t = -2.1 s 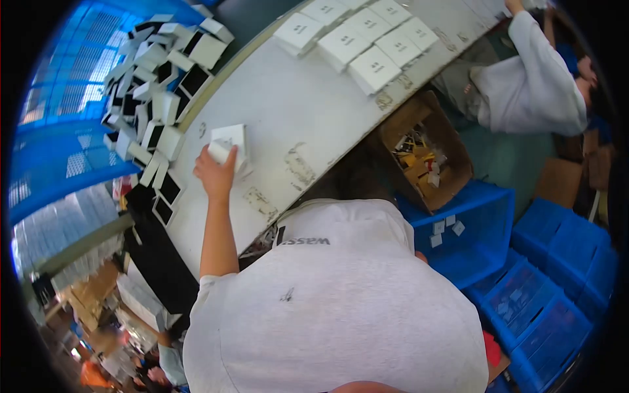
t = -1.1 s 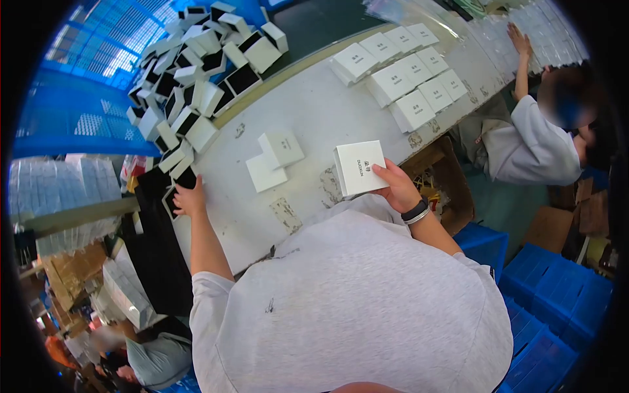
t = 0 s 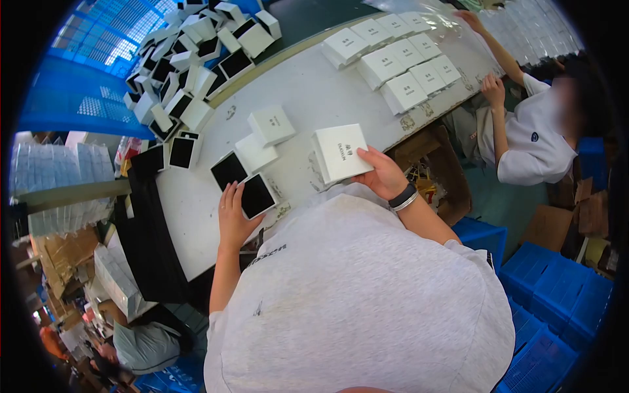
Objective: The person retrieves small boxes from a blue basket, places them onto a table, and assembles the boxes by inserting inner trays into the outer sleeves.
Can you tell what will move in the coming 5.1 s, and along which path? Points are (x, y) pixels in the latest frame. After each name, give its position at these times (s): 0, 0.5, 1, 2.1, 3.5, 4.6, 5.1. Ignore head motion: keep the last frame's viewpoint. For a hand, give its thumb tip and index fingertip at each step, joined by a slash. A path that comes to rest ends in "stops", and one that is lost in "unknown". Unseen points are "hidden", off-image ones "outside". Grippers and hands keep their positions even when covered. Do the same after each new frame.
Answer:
white printed box sleeve: (341, 153) (337, 158) (328, 165) (346, 160) (344, 81) stops
white printed box sleeve: (271, 126) (271, 126) (271, 126) (271, 126) (271, 126) (305, 133) (319, 151)
white tray with black lining: (257, 196) (236, 182) (261, 204) (302, 173) hidden hidden hidden
white tray with black lining: (229, 171) (219, 163) (219, 163) (219, 163) (219, 163) (217, 157) (249, 151)
left hand: (261, 214)/(243, 183) (239, 192)/(213, 187) (260, 206)/(242, 197) (296, 176)/(276, 147) (339, 147)/(332, 129) (211, 165)/(211, 164) (255, 162)/(234, 142)
right hand: (360, 150)/(347, 148) (351, 157)/(339, 153) (339, 169)/(335, 155) (354, 163)/(359, 139) (355, 127)/(353, 105) (311, 137)/(308, 123) (327, 145)/(328, 112)

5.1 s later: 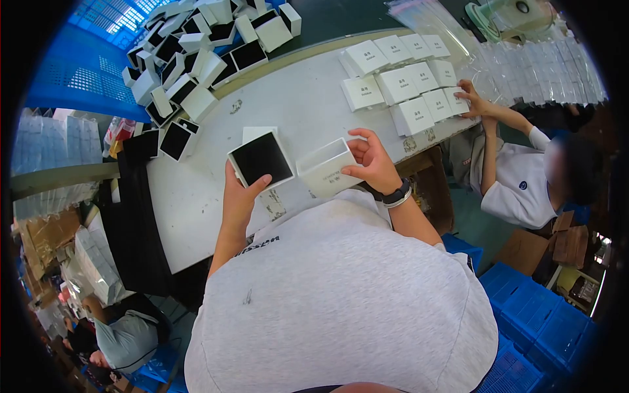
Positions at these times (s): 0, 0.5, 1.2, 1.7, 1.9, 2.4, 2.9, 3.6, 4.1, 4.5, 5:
white printed box sleeve: (329, 169) (347, 184) (349, 187) (363, 120) (366, 88) stops
white printed box sleeve: (259, 134) (259, 134) (259, 134) (259, 134) (259, 134) (260, 142) (258, 138) (248, 188) (252, 209) (252, 192) (265, 180)
white tray with black lining: (261, 161) (300, 183) hidden hidden hidden hidden hidden hidden hidden hidden hidden
white tray with black lining: (248, 56) (248, 56) (248, 56) (248, 56) (248, 56) (248, 56) (248, 56) (242, 58) (240, 84) (290, 166) (311, 166)
left hand: (268, 175)/(246, 149) (291, 190)/(282, 158) (353, 210)/(346, 151) (357, 143)/(343, 119) (349, 149)/(344, 130) (271, 157)/(237, 134) (265, 159)/(252, 139) (252, 189)/(241, 184) (256, 205)/(232, 197) (234, 189)/(230, 180) (238, 168)/(241, 155)
right hand: (344, 170)/(348, 135) (347, 174)/(342, 160) (354, 155)/(352, 144) (379, 125)/(384, 120) (401, 107)/(405, 108) (367, 101)/(353, 102) (266, 82)/(268, 85) (256, 63)/(263, 63) (246, 84)/(251, 82) (305, 170)/(297, 140) (315, 157)/(320, 133)

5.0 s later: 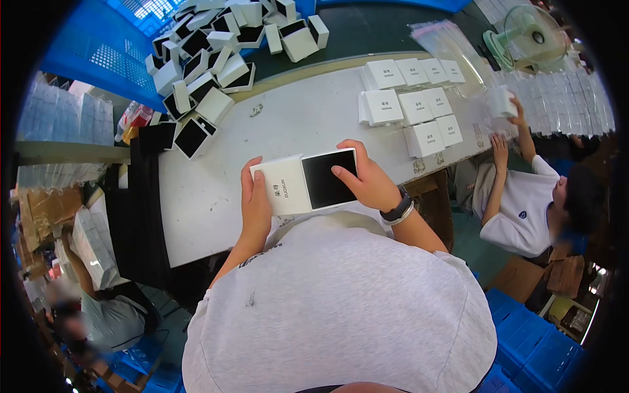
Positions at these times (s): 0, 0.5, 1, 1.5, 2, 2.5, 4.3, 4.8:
white printed box sleeve: (282, 187) (289, 187) (305, 198) (383, 160) (392, 142) stops
white tray with black lining: (330, 179) (342, 179) (362, 196) hidden hidden hidden hidden hidden
large blue plastic basket: (471, 268) (471, 268) (471, 268) (471, 268) (471, 268) (433, 311) (377, 288) (377, 288)
white printed box sleeve: hidden hidden hidden hidden hidden (422, 299) (394, 286) (393, 285)
white printed box sleeve: hidden hidden hidden hidden hidden (417, 309) hidden (403, 294)
white printed box sleeve: hidden hidden hidden hidden hidden (438, 304) hidden (409, 296)
left hand: (257, 172)/(261, 159) (274, 176)/(268, 159) (293, 193)/(282, 164) (332, 173)/(320, 145) (384, 115)/(373, 118) (371, 189)/(367, 187) (395, 282)/(401, 283) (394, 281)/(400, 283)
right hand: (334, 170)/(340, 148) (355, 168)/(358, 151) (366, 184)/(357, 156) (391, 158)/(393, 151) (406, 167)/(414, 170) (371, 317)/(373, 322) (422, 295)/(425, 295) (405, 296)/(407, 295)

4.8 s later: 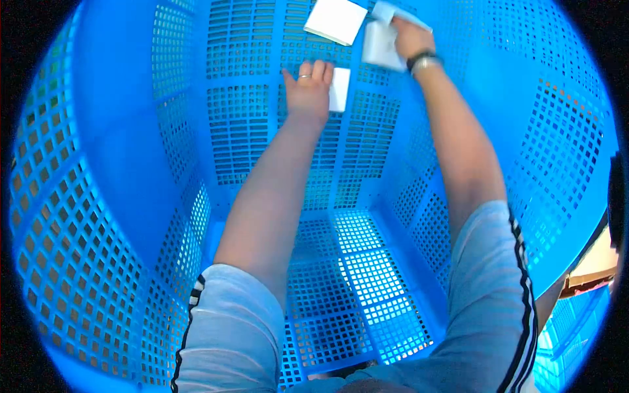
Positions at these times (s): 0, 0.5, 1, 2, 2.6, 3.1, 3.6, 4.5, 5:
white printed box sleeve: (334, 89) (346, 15) (324, 97) hidden (331, 190) (416, 389) hidden outside outside
white printed box sleeve: (335, 20) (363, 49) (346, 107) (320, 194) (337, 212) (413, 387) hidden outside outside
white printed box sleeve: (382, 46) (366, 135) (331, 179) (298, 228) (347, 224) outside hidden outside outside
white printed box sleeve: (398, 17) (386, 163) (357, 214) hidden (366, 242) outside hidden outside outside
left hand: (317, 91)/(327, 62) (359, 72)/(344, 18) (331, 143)/(322, 77) (324, 218)/(309, 185) (347, 209)/(337, 190) outside/(412, 389) unknown
right hand: (394, 32)/(394, 22) (378, 137)/(393, 131) (329, 196)/(340, 149) (311, 229)/(309, 202) (359, 226)/(346, 199) (421, 380)/(422, 331) unknown

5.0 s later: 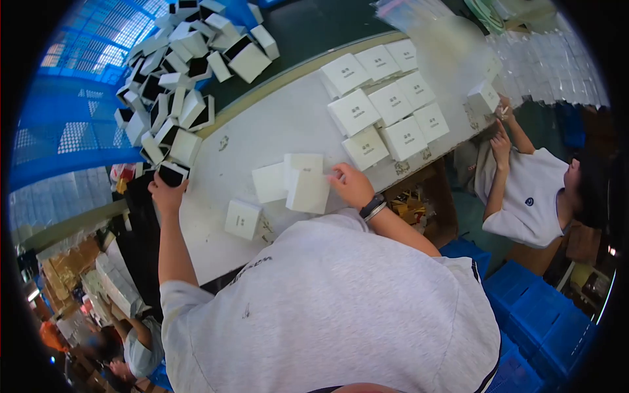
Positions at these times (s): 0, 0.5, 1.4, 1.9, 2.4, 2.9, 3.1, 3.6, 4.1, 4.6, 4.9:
white tray with black lining: (172, 175) (289, 218) (328, 181) (404, 218) (376, 249) (364, 257) (351, 243) hidden hidden hidden hidden
white printed box sleeve: (243, 219) (234, 219) (215, 219) (316, 220) (327, 257) (321, 266) (333, 264) (362, 188) (374, 156) (374, 150) (374, 150)
white printed box sleeve: (304, 166) (304, 166) (304, 166) (304, 166) (304, 166) (304, 166) (304, 166) (304, 166) (304, 166) (305, 174) (301, 197)
white printed box sleeve: (309, 193) (309, 193) (309, 193) (309, 193) (309, 193) (309, 193) (309, 193) (309, 193) (292, 216) (267, 222) (247, 221)
left hand: (185, 182)/(154, 171) (287, 233)/(279, 200) (225, 223)/(205, 209) (303, 234)/(287, 199) (333, 251)/(328, 216) (332, 261)/(327, 228) (343, 255)/(337, 228) (300, 181)/(291, 166) (297, 225)/(283, 195) (252, 214)/(254, 205) (227, 208)/(233, 207)
right hand: (330, 179)/(335, 169) (313, 226)/(308, 199) (343, 189)/(347, 173) (429, 221)/(432, 185) (391, 250)/(401, 215) (381, 255)/(368, 219) (348, 263)/(349, 219) (383, 190)/(375, 180) (380, 172)/(375, 168) (312, 186)/(319, 163) (308, 207)/(311, 178)

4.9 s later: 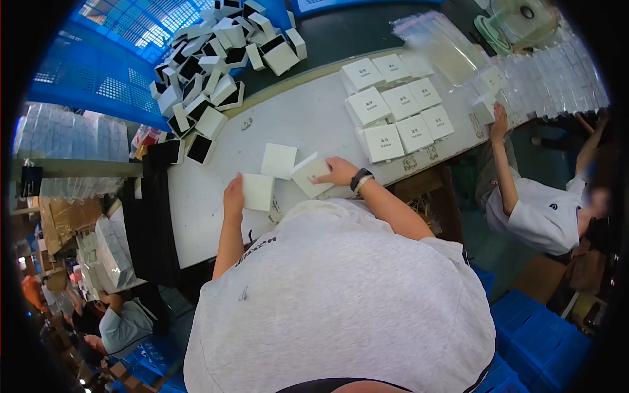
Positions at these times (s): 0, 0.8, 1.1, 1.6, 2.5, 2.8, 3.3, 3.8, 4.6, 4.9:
white tray with black lining: (200, 148) (209, 152) (211, 153) (222, 184) (315, 149) (329, 168) (335, 179) (332, 183) (290, 212) (273, 254)
white printed box sleeve: (313, 175) (330, 176) stops
white printed box sleeve: (258, 192) (359, 179) (346, 184) (345, 185) (374, 176) (392, 176) (396, 185) (386, 187) (369, 227) (373, 253)
left hand: (241, 175)/(246, 179) (215, 144)/(203, 138) (219, 148)/(191, 145) (224, 165)/(219, 161) (294, 132)/(300, 129) (308, 150)/(308, 138) (317, 171)/(312, 150) (320, 176)/(312, 148) (280, 213)/(269, 174) (286, 252)/(273, 214)
right hand: (318, 186)/(323, 163) (358, 194)/(369, 160) (346, 200)/(358, 165) (345, 204)/(351, 172) (386, 184)/(395, 151) (407, 177)/(415, 149) (405, 181)/(418, 157) (390, 187)/(408, 156) (355, 250)/(399, 199) (358, 268)/(402, 223)

